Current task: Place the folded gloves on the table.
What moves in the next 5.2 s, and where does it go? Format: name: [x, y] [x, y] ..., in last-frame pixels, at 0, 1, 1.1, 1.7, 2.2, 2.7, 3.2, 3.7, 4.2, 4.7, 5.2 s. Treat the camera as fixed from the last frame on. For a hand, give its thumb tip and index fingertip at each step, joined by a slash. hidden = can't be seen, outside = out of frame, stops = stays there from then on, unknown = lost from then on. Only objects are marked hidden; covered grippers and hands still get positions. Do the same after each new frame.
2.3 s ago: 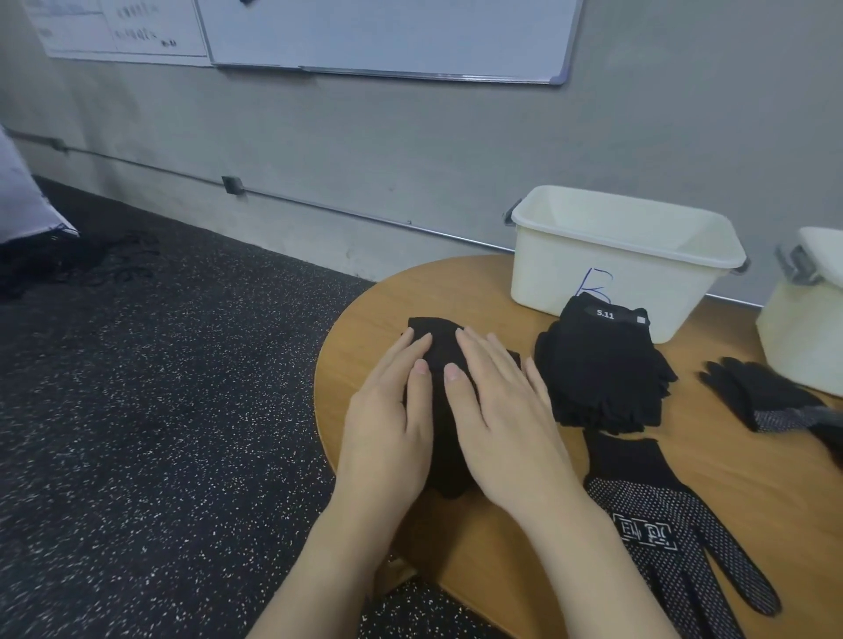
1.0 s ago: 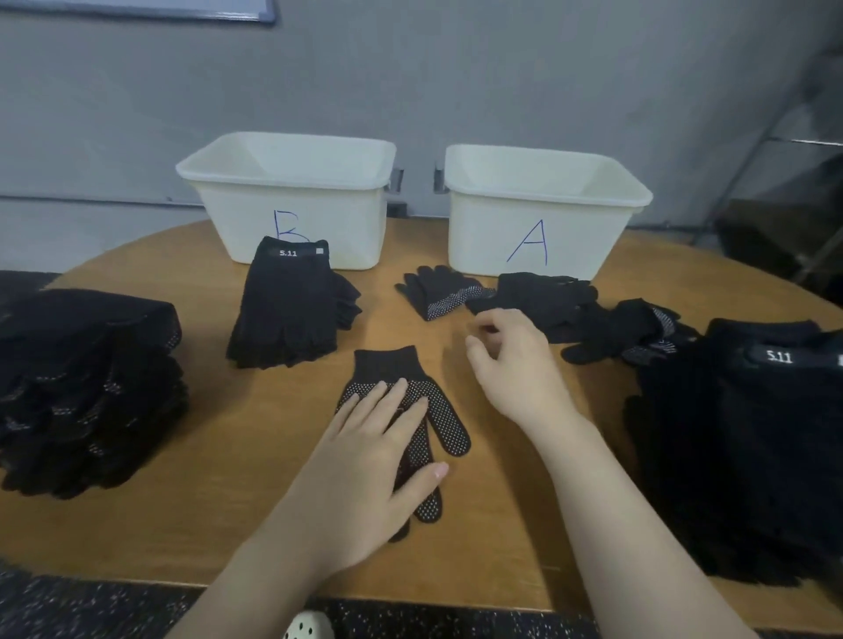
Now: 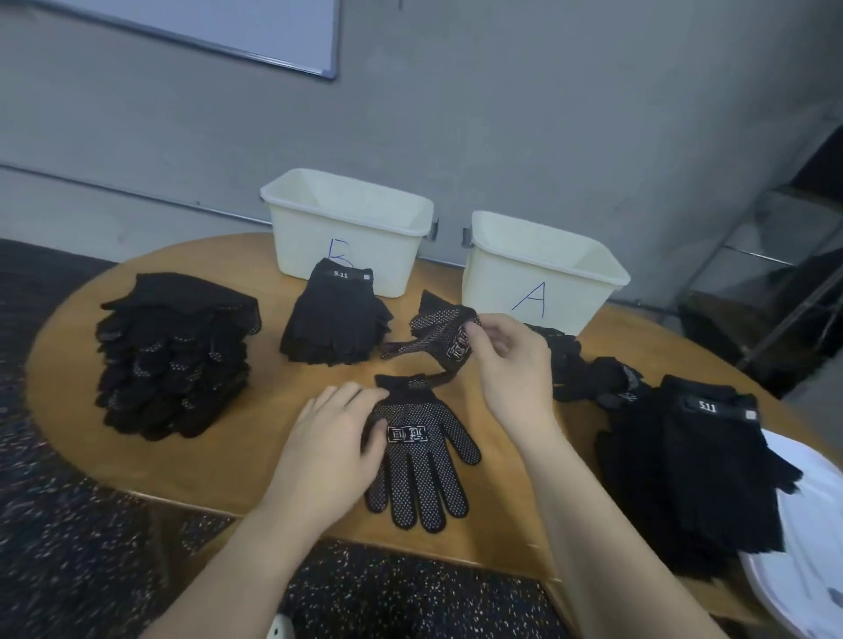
black knit glove with white grip dots: [437, 336] [434, 404] [434, 414] [417, 428] [423, 469] [390, 477] [398, 452] [391, 447] [388, 450] [434, 451] [434, 451]
left hand: [387, 418]/[391, 389] [408, 379]/[411, 365] [412, 387]/[413, 382] [407, 368]/[419, 343] [357, 371]/[383, 429] [384, 417]/[349, 447] [380, 383]/[369, 395] [357, 384]/[351, 392] [370, 414]/[373, 383] [394, 469]/[375, 400] [438, 465]/[414, 391]
right hand: [474, 326]/[463, 325] [472, 396]/[462, 384] [469, 410]/[458, 399] [438, 383]/[418, 355] [433, 397]/[437, 422] [413, 401]/[425, 424] [417, 371]/[421, 384] [412, 375]/[415, 386] [395, 389]/[383, 371] [383, 424]/[383, 381] [452, 369]/[447, 395]

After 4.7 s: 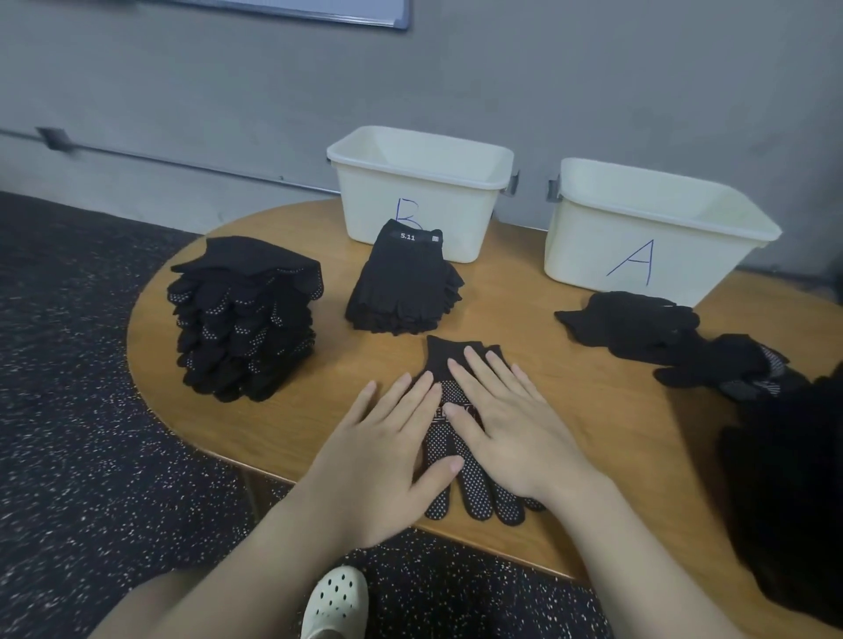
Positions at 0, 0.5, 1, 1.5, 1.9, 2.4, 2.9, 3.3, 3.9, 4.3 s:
black knit glove with white grip dots: [630, 321] [630, 321] [630, 321] [630, 318] [620, 297] [534, 333] [524, 391] [528, 441] [510, 415] [500, 420]
left hand: [460, 451]/[441, 373] [511, 453]/[486, 366] [532, 455]/[507, 363] [535, 455]/[515, 363] [529, 441]/[508, 363] [569, 400]/[521, 305] [497, 356]/[525, 365] [513, 376]/[538, 380] [474, 360]/[481, 359] [466, 361]/[464, 356]
right hand: [449, 400]/[450, 353] [531, 343]/[524, 373] [584, 353]/[595, 315] [598, 333]/[597, 324] [633, 301]/[622, 297] [566, 319]/[550, 313] [565, 324]/[545, 315] [543, 357]/[574, 401] [531, 349]/[533, 373] [538, 358]/[532, 371]

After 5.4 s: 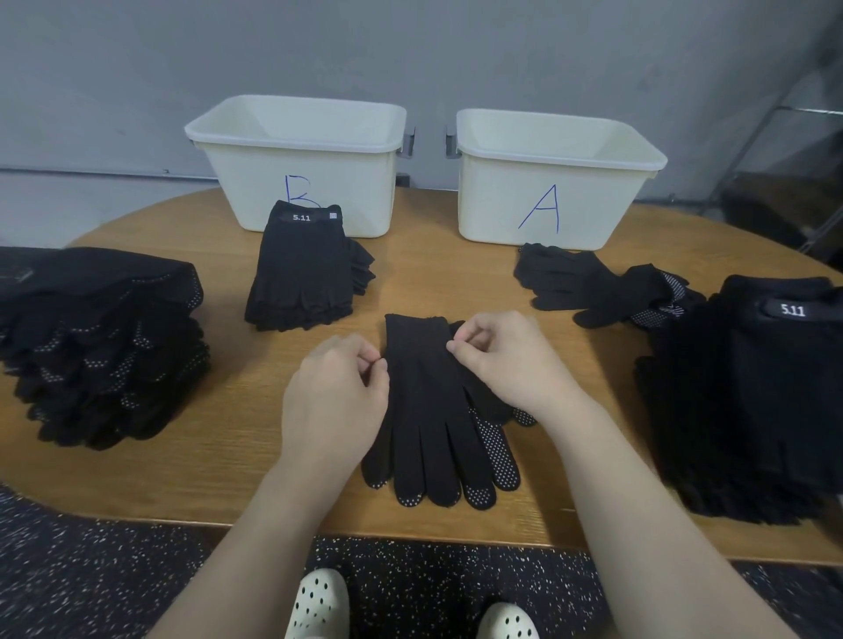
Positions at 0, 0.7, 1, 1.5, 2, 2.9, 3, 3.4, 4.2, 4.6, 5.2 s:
black knit glove with white grip dots: hidden hidden hidden hidden hidden hidden hidden hidden [419, 405] [424, 411] [434, 419]
black knit glove with white grip dots: [429, 406] [439, 403] [438, 406] [413, 423] [424, 396] [407, 410] [395, 404] [398, 402] [423, 414] [428, 419] [437, 425]
left hand: [379, 358]/[380, 365] [437, 392]/[420, 325] [434, 380]/[405, 321] [391, 346]/[395, 334] [392, 346]/[394, 337] [390, 338]/[390, 337] [384, 328]/[387, 327] [384, 332]/[385, 321] [410, 449]/[407, 426] [409, 455]/[405, 437] [421, 472]/[410, 453]
right hand: [449, 339]/[456, 352] [454, 346]/[452, 343] [480, 373]/[484, 357] [409, 401]/[402, 345] [376, 532]/[354, 448] [411, 445]/[418, 365] [407, 443]/[414, 362] [419, 429]/[420, 370] [473, 393]/[462, 374] [467, 400]/[462, 379] [464, 404]/[460, 386]

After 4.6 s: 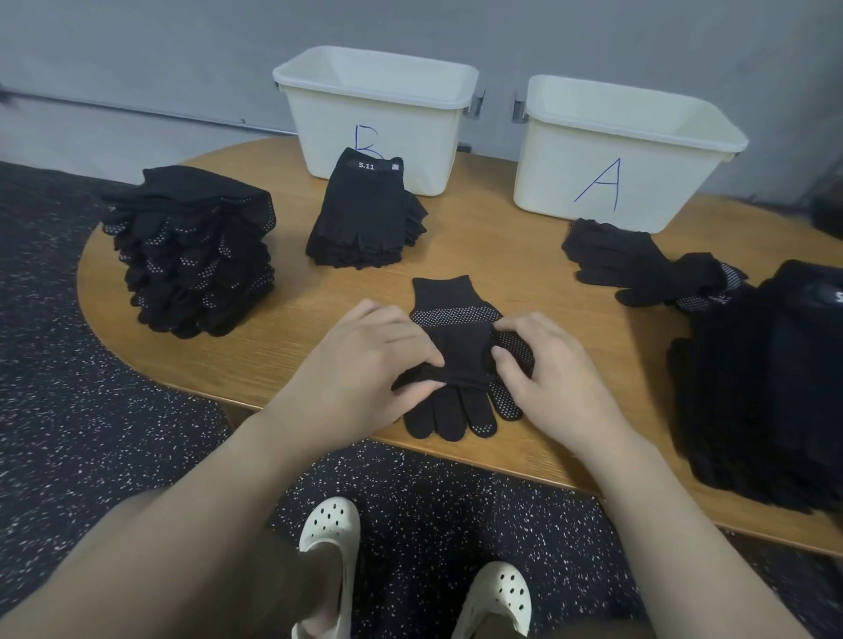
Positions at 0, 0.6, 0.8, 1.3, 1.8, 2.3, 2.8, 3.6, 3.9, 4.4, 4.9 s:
black knit glove with white grip dots: [456, 352] [464, 360] [464, 361] [442, 367] [442, 367] [440, 367] [431, 334] [245, 202] [196, 181] [197, 184] [207, 206]
black knit glove with white grip dots: [458, 360] [465, 366] [465, 367] [443, 371] [443, 371] [441, 372] [432, 339] [246, 208] [197, 187] [198, 190] [208, 211]
left hand: [437, 384]/[435, 369] [445, 400]/[438, 384] [458, 386]/[441, 385] [437, 382]/[437, 315] [424, 350]/[411, 329] [426, 349]/[406, 340] [406, 310]/[405, 290] [181, 189]/[196, 201] [116, 150]/[123, 173] [110, 148]/[111, 161] [95, 151]/[91, 161]
right hand: [497, 349]/[495, 332] [493, 352]/[492, 338] [499, 350]/[495, 331] [452, 367]/[443, 317] [449, 361]/[469, 307] [460, 355]/[448, 312] [454, 313]/[456, 322] [267, 194]/[261, 180] [217, 174]/[211, 154] [207, 160]/[204, 148] [211, 164]/[220, 160]

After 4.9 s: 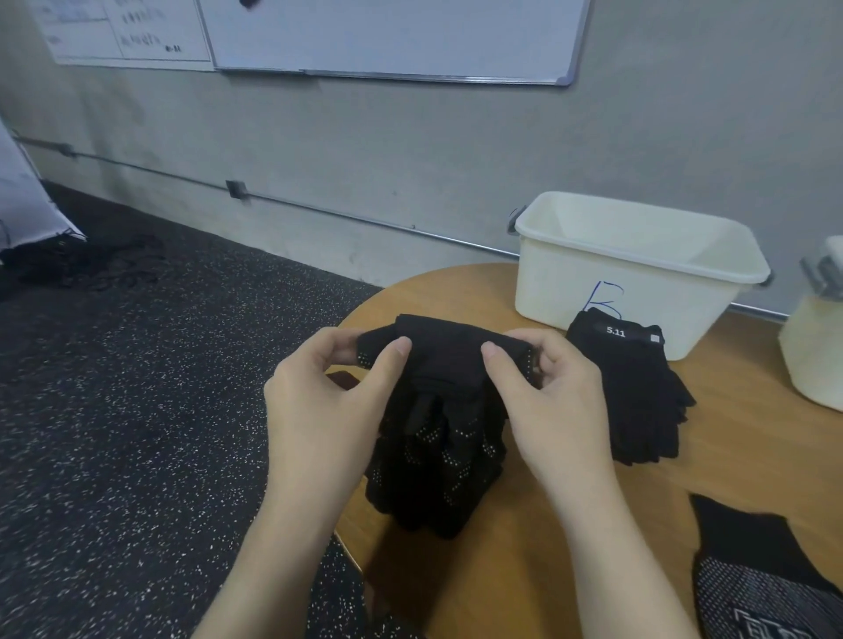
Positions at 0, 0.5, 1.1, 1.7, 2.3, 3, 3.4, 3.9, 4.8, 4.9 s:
left hand: [400, 336]/[387, 339] [433, 360]/[432, 317] [416, 383]/[431, 346] [711, 538]/[706, 450] outside outside outside outside outside outside
right hand: [489, 343]/[495, 337] [470, 346]/[456, 313] [443, 381]/[435, 336] [739, 442]/[738, 390] outside outside outside outside outside outside

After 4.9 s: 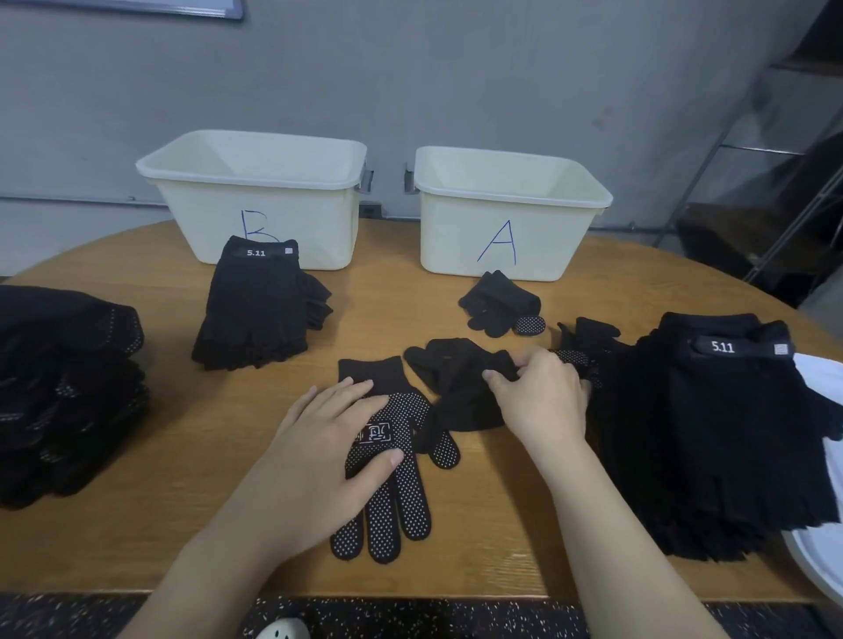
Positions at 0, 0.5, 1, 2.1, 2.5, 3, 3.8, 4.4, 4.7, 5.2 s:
black knit glove with white grip dots: [464, 379] [427, 389] [380, 387] [376, 440] [370, 444] [375, 445] [376, 446] [384, 446] [362, 445] [362, 445]
left hand: [402, 448]/[394, 381] [392, 392]/[391, 329] [341, 357]/[363, 381] [344, 378]/[331, 413] [334, 380]/[326, 409] [339, 379]/[333, 405] [336, 379]/[328, 395] [371, 419]/[379, 366] [372, 449]/[362, 369] [343, 481]/[339, 386]
right hand: [491, 366]/[516, 362] [439, 374]/[447, 370] [431, 340]/[410, 332] [395, 367]/[409, 387] [403, 367]/[399, 381] [415, 373]/[409, 386] [398, 371]/[410, 384] [398, 384]/[411, 387] [381, 435]/[393, 395] [383, 478]/[381, 441]

